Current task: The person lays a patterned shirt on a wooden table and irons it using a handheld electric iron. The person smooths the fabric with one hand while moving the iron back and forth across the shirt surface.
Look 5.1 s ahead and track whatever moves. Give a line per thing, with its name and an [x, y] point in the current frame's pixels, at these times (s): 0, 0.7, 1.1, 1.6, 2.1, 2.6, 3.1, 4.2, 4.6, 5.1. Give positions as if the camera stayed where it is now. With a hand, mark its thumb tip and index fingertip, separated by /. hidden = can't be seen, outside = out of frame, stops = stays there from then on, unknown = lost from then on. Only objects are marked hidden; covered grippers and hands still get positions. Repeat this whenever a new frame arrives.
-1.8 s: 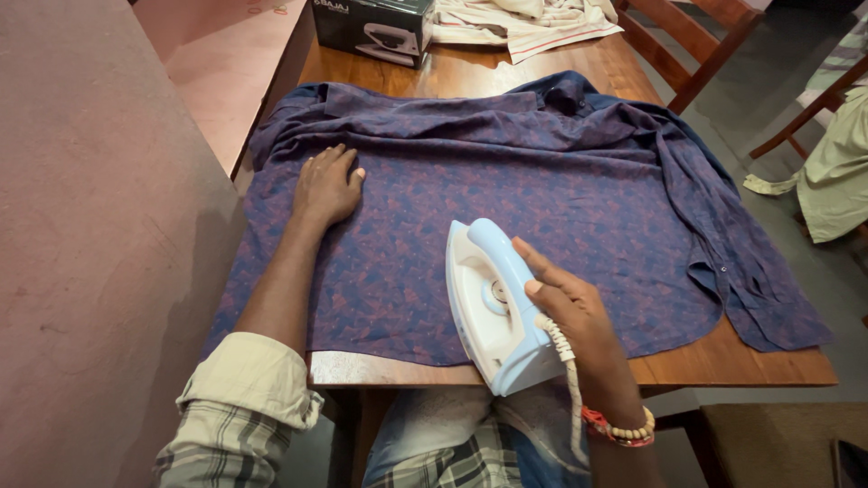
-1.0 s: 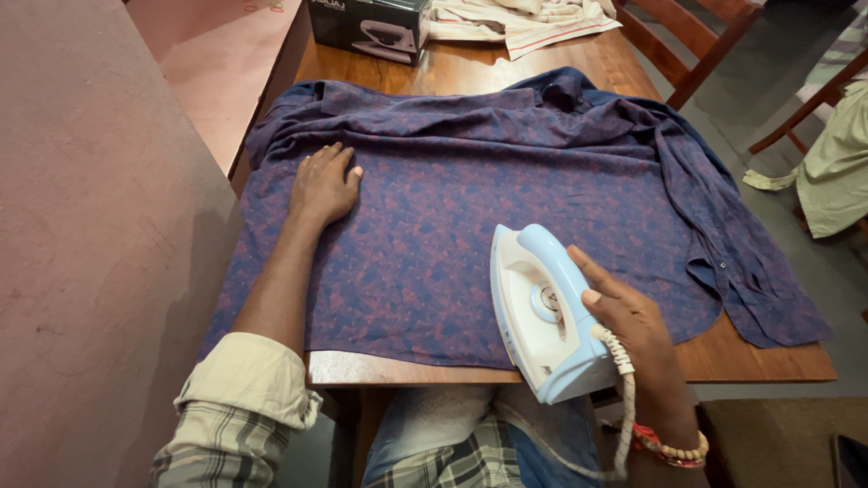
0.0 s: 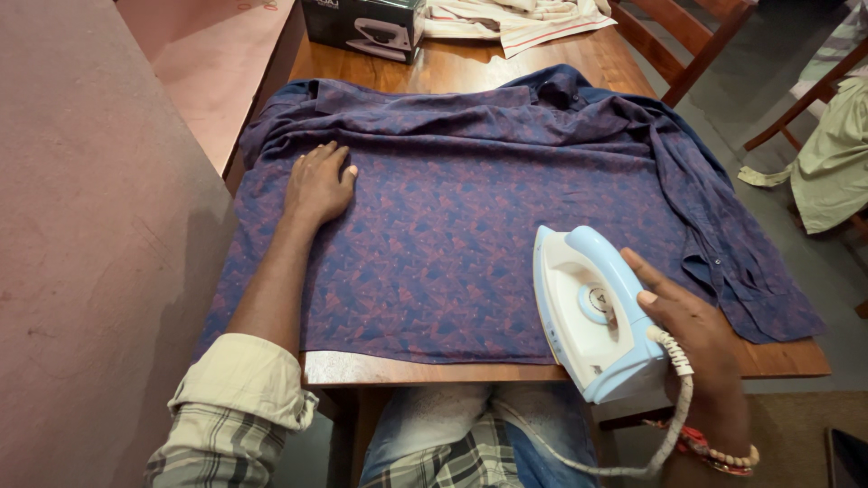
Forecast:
white and light blue electric iron: [594, 312] [649, 304] [680, 302] [674, 290] [419, 317] [382, 305] [430, 301] [558, 315] [594, 316] [649, 314]
right hand: [647, 294]/[626, 260] [707, 284]/[689, 253] [741, 285]/[724, 255] [732, 270]/[720, 238] [452, 290]/[431, 248] [397, 280]/[385, 239] [459, 277]/[443, 239] [605, 298]/[585, 263] [646, 300]/[627, 267] [709, 298]/[688, 268]

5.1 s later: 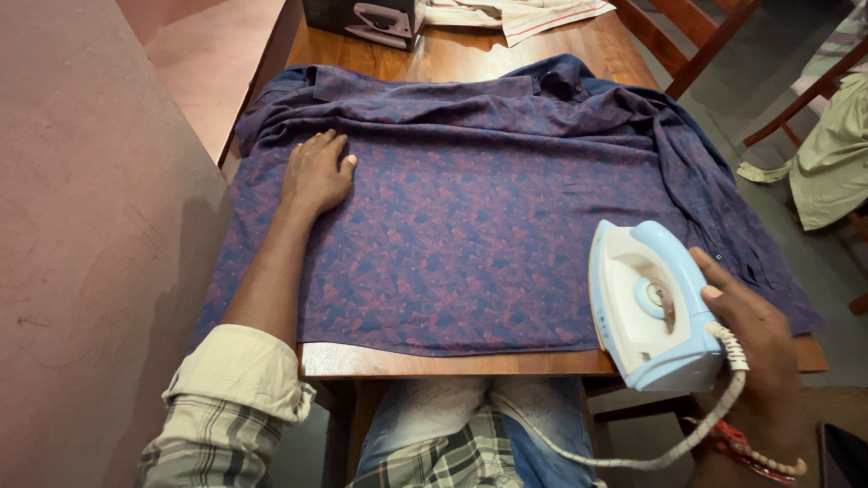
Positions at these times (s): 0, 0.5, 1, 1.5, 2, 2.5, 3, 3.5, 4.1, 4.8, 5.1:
white and light blue electric iron: [651, 305] [693, 299] [462, 274] [376, 273] [417, 248] [472, 251] [530, 235] [583, 232] [639, 251] [684, 245] [688, 244]
right hand: [712, 289]/[692, 259] [753, 282]/[742, 255] [509, 253]/[490, 211] [386, 245]/[378, 206] [435, 219]/[430, 185] [499, 225]/[491, 193] [565, 206]/[555, 182] [624, 205]/[612, 182] [691, 227]/[678, 205] [740, 216]/[728, 198] [747, 216]/[731, 198]

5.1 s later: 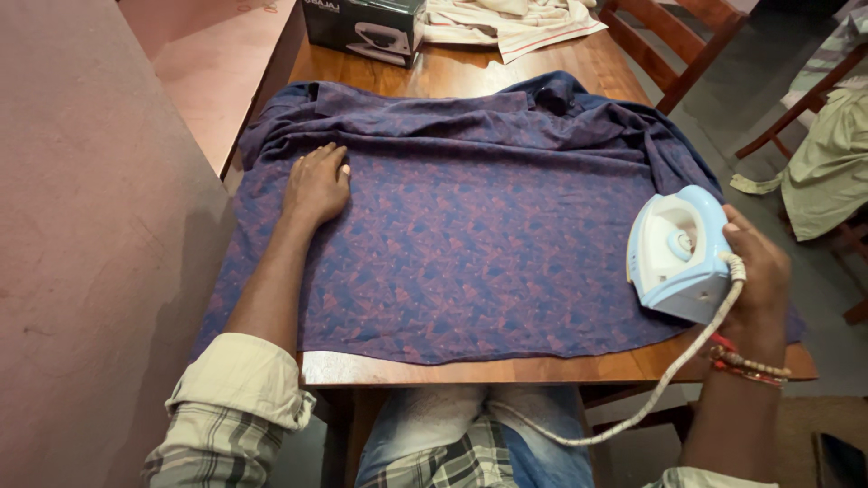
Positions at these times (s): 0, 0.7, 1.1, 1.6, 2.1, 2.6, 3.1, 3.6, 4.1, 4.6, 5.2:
white and light blue electric iron: [679, 253] [410, 280] [390, 247] [404, 219] [447, 210] [497, 217] [547, 210] [586, 222] [627, 235] [669, 239] [626, 233]
right hand: [734, 226]/[719, 209] [429, 250]/[416, 217] [395, 218]/[388, 187] [416, 184]/[398, 163] [468, 177]/[448, 159] [521, 186]/[499, 161] [577, 179]/[559, 153] [622, 191]/[602, 166] [668, 205]/[650, 182] [715, 209]/[701, 186] [664, 200]/[650, 175]

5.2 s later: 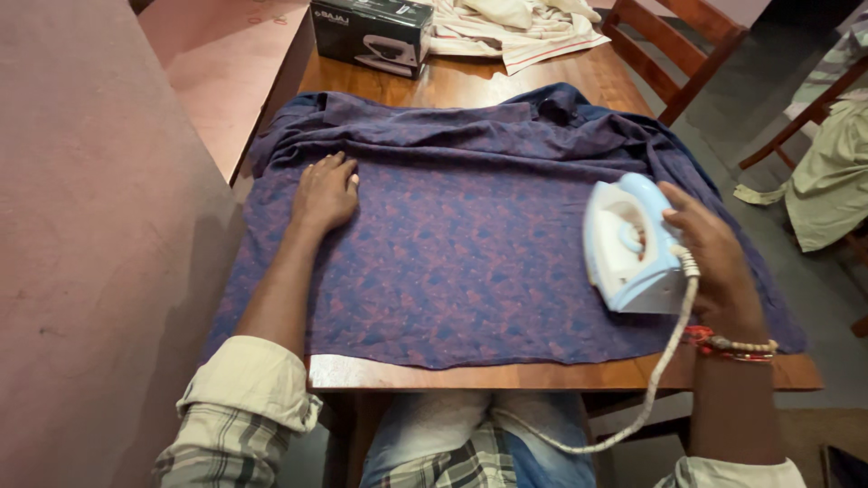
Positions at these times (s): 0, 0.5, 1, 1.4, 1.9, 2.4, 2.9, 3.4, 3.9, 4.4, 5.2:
white and light blue electric iron: [633, 244] [407, 260] [392, 226] [443, 212] [514, 230] [563, 231] [599, 239] [642, 248] [678, 256] [533, 258] [387, 241]
left hand: [354, 178]/[352, 161] [335, 169]/[342, 142] [339, 169]/[344, 145] [343, 171]/[346, 149] stops
right hand: [671, 212]/[657, 187] [418, 227]/[402, 197] [397, 192]/[391, 166] [457, 179]/[443, 158] [539, 199]/[525, 177] [594, 196]/[576, 180] [637, 208]/[621, 191] [679, 219]/[665, 209] [728, 225]/[719, 210] [572, 233]/[558, 202] [389, 211]/[383, 178]

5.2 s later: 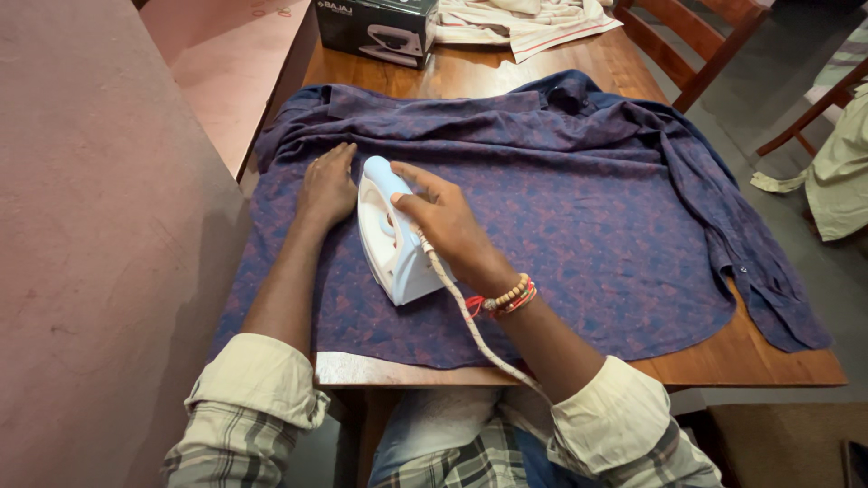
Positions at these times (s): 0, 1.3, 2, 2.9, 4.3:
white and light blue electric iron: [395, 232] [488, 212] [558, 219] [623, 226] [703, 242]
right hand: [396, 202]/[389, 168] [510, 178]/[492, 154] [591, 186]/[571, 164] [663, 190]/[643, 171] [754, 208]/[728, 192]

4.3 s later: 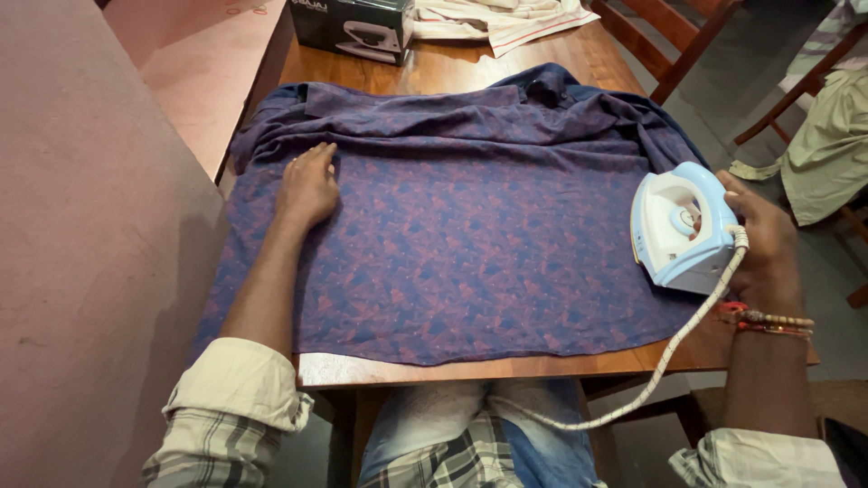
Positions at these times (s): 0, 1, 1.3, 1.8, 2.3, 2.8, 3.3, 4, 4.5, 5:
white and light blue electric iron: [682, 228] [374, 273] [366, 262] [427, 246] [478, 259] [542, 225] [575, 241] [641, 233] [685, 258] [541, 279]
left hand: [329, 166]/[332, 144] [314, 146]/[318, 128] [319, 147]/[323, 130] [329, 151]/[332, 133] [329, 154]/[332, 134] stops
right hand: [730, 192]/[705, 178] [385, 243]/[370, 204] [374, 234]/[355, 196] [445, 216]/[427, 185] [502, 232]/[478, 205] [572, 193]/[553, 169] [613, 212]/[590, 199] [685, 204]/[671, 183] [738, 232]/[729, 207] [579, 254]/[562, 221]

